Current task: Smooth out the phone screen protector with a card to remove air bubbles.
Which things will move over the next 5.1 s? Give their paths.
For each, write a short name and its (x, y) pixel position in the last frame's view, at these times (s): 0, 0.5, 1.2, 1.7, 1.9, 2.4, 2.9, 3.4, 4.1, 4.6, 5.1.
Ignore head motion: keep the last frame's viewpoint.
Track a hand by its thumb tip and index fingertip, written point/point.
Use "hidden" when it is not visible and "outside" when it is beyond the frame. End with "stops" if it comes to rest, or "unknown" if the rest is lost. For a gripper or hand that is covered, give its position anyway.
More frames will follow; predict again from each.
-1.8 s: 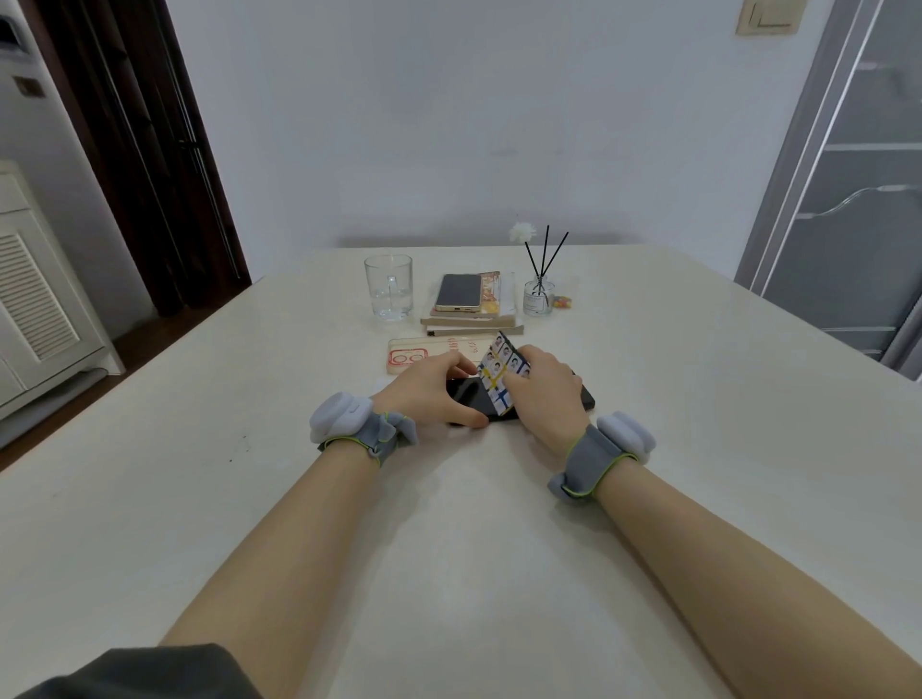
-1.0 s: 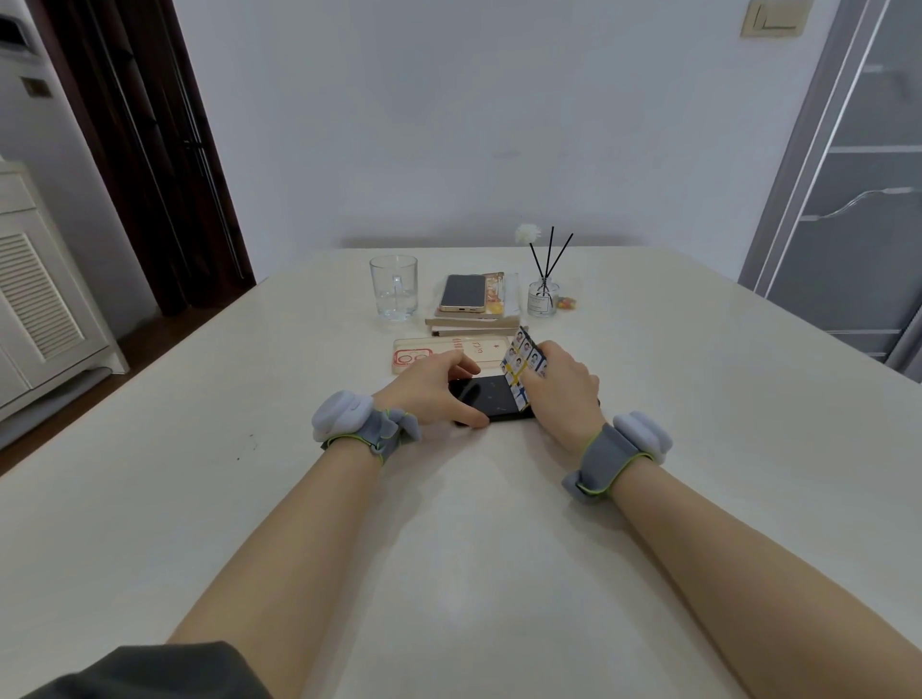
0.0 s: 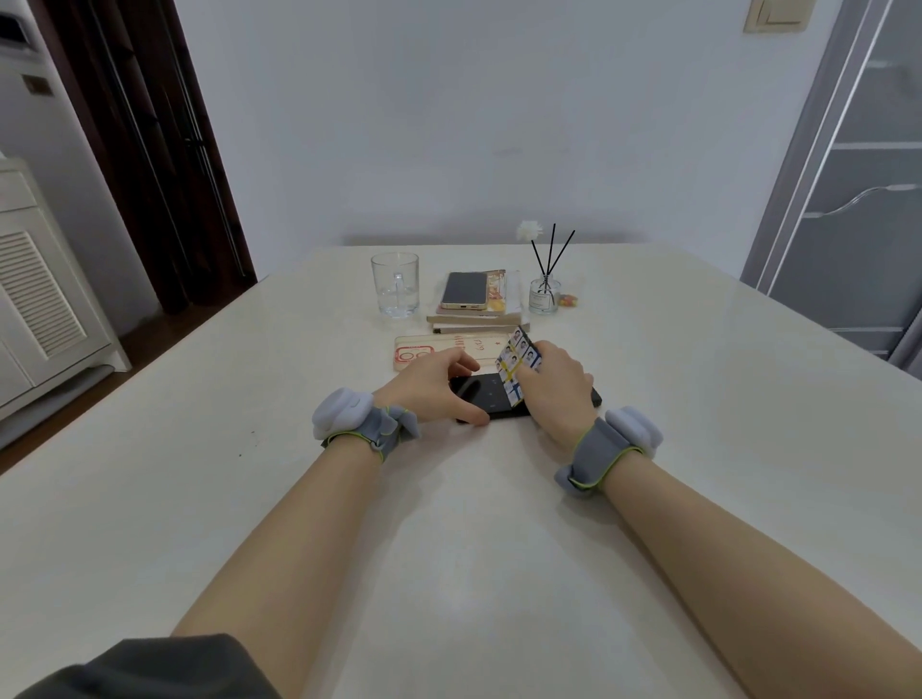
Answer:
patterned card with small portraits: (521, 365) (515, 364) (516, 361) (544, 360) (522, 363) (510, 359) (507, 360) (501, 365) (519, 358) (518, 363) (500, 365)
right hand: (526, 362)/(523, 360) (522, 364)/(516, 361) (520, 358)/(515, 354) (548, 356)/(544, 356) (531, 365)/(525, 358) (521, 364)/(514, 351) (517, 363)/(511, 354) (512, 365)/(504, 355) (530, 362)/(523, 353) (528, 362)/(521, 357) (512, 370)/(504, 358)

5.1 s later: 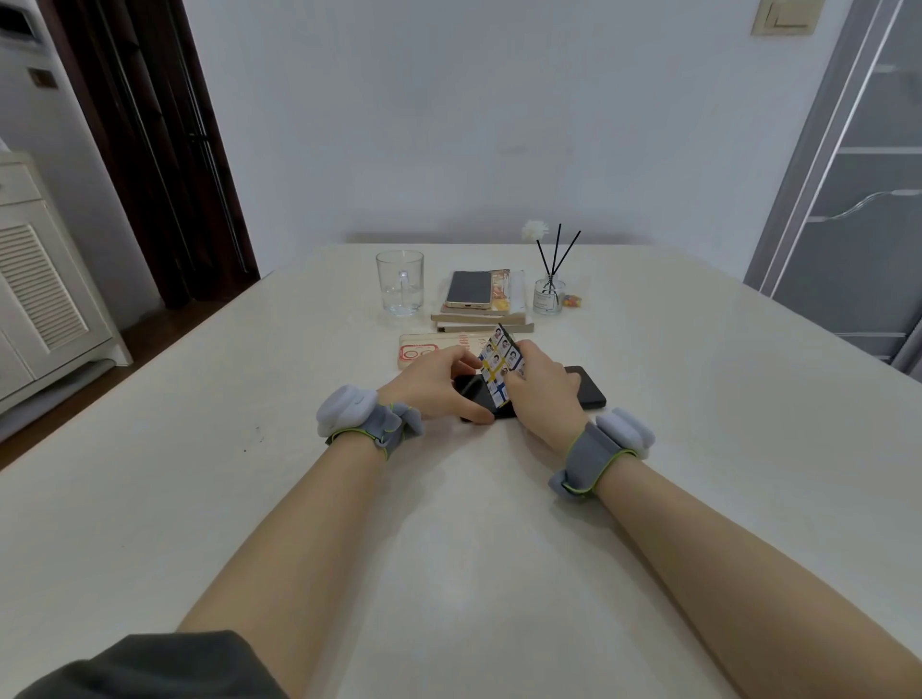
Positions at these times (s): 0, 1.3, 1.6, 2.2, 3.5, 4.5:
patterned card with small portraits: (504, 365) (523, 367) (500, 370) (501, 365) (485, 369) (499, 365)
left hand: (489, 414)/(481, 364) (482, 415)/(477, 365) (480, 417)/(474, 365) (473, 416)/(464, 365) stops
right hand: (516, 369)/(509, 358) (532, 364)/(528, 363) (508, 366)/(503, 364) (507, 359)/(502, 353) (498, 372)/(490, 366) (506, 360)/(501, 358)

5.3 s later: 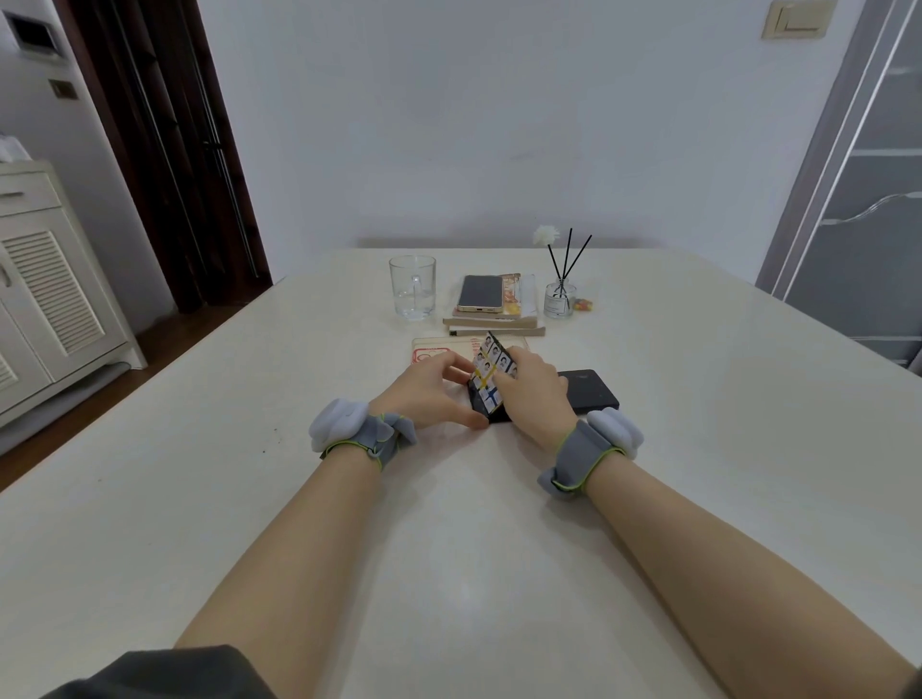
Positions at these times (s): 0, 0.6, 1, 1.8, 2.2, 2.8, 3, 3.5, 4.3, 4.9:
patterned card with small portraits: (496, 373) (506, 377) (504, 376) (491, 379) (498, 376) (503, 372) (493, 375) (505, 370) (507, 355) (496, 373)
left hand: (486, 419)/(476, 370) (480, 418)/(471, 368) (477, 417)/(470, 369) (475, 419)/(472, 373) (452, 408)/(469, 369) (462, 412)/(468, 363) (456, 409)/(465, 359) (458, 396)/(459, 361) (443, 377)/(452, 358) (444, 370)/(458, 375)

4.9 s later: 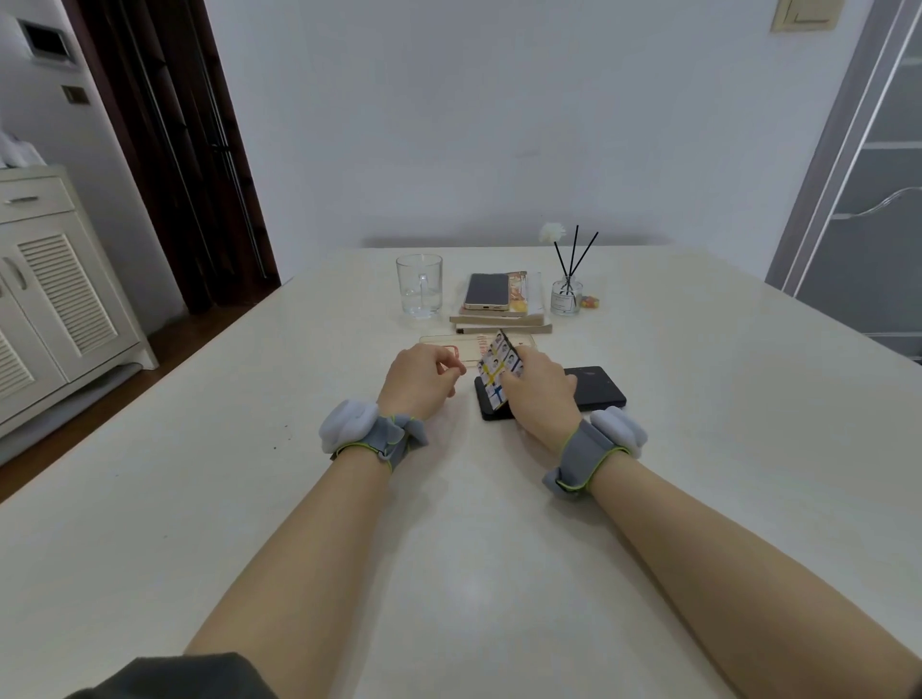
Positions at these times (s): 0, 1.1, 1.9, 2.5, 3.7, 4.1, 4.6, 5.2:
patterned card with small portraits: (503, 370) (498, 372) (609, 356) (568, 365) (590, 359) (575, 364) (592, 359) (601, 359)
left hand: (451, 368)/(466, 372) (452, 376)/(478, 378) (581, 408)/(545, 355) (563, 408)/(539, 374) (560, 405)/(535, 366) stops
right hand: (512, 367)/(504, 362) (507, 366)/(497, 363) (615, 352)/(610, 351) (574, 356)/(572, 351) (598, 354)/(598, 350) (585, 353)/(585, 351) (604, 352)/(604, 349) (611, 351)/(609, 346)

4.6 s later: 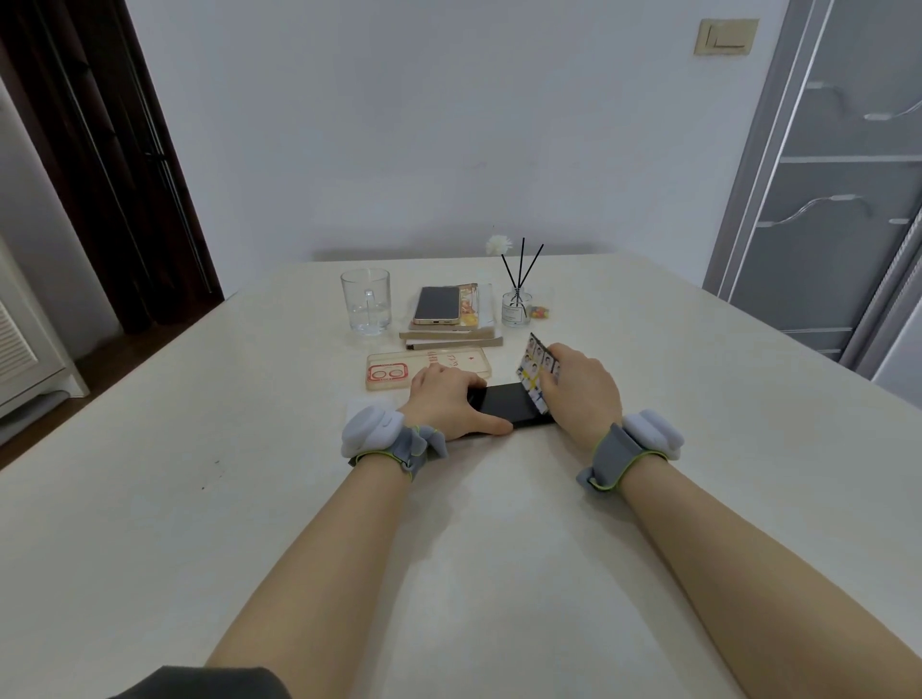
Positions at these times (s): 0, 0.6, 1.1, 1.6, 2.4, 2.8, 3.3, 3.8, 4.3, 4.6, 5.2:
patterned card with small portraits: (540, 373) (549, 373) (564, 367) (557, 378) (549, 378) (550, 378) (562, 373) (542, 384) (559, 398) (565, 398) (582, 386)
left hand: (511, 421)/(486, 381) (512, 422)/(487, 380) (510, 423)/(489, 379) (529, 417)/(505, 383) (529, 417)/(503, 382) (529, 417)/(503, 382) (529, 417)/(504, 380) (531, 417)/(489, 347) (531, 416)/(500, 353) (532, 415)/(500, 357) (531, 418)/(527, 383)
right hand: (551, 366)/(552, 362) (558, 365)/(556, 359) (573, 360)/(566, 355) (572, 367)/(566, 365) (561, 368)/(552, 362) (561, 371)/(553, 361) (574, 367)/(563, 356) (553, 377)/(541, 367) (583, 393)/(559, 397) (598, 387)/(571, 395) (604, 375)/(574, 380)

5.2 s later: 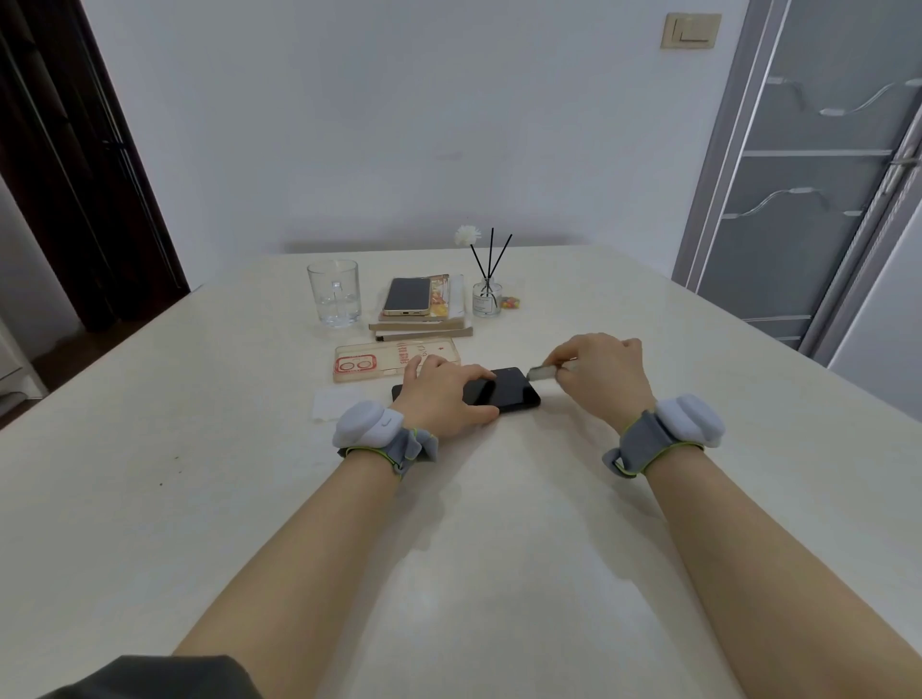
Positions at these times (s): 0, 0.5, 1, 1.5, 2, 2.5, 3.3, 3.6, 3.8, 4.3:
patterned card with small portraits: (547, 372) (553, 377) (553, 377) (549, 378) (549, 375) (546, 371) (525, 365) (529, 361) (542, 347) (508, 372)
left hand: (498, 404)/(495, 370) (498, 403)/(504, 374) (500, 402)/(504, 373) (500, 403)/(504, 374) (500, 403)/(504, 375) (498, 402)/(504, 374) (498, 403)/(502, 375) (498, 404)/(501, 373) (491, 406)/(476, 358) (488, 410)/(464, 351)
right hand: (568, 361)/(540, 366) (564, 365)/(530, 376) (563, 366)/(537, 372) (561, 365)/(536, 370) (563, 367)/(525, 371) (564, 361)/(535, 369) (541, 355)/(516, 363) (545, 350)/(519, 356) (558, 341)/(541, 339) (507, 350)/(505, 346)

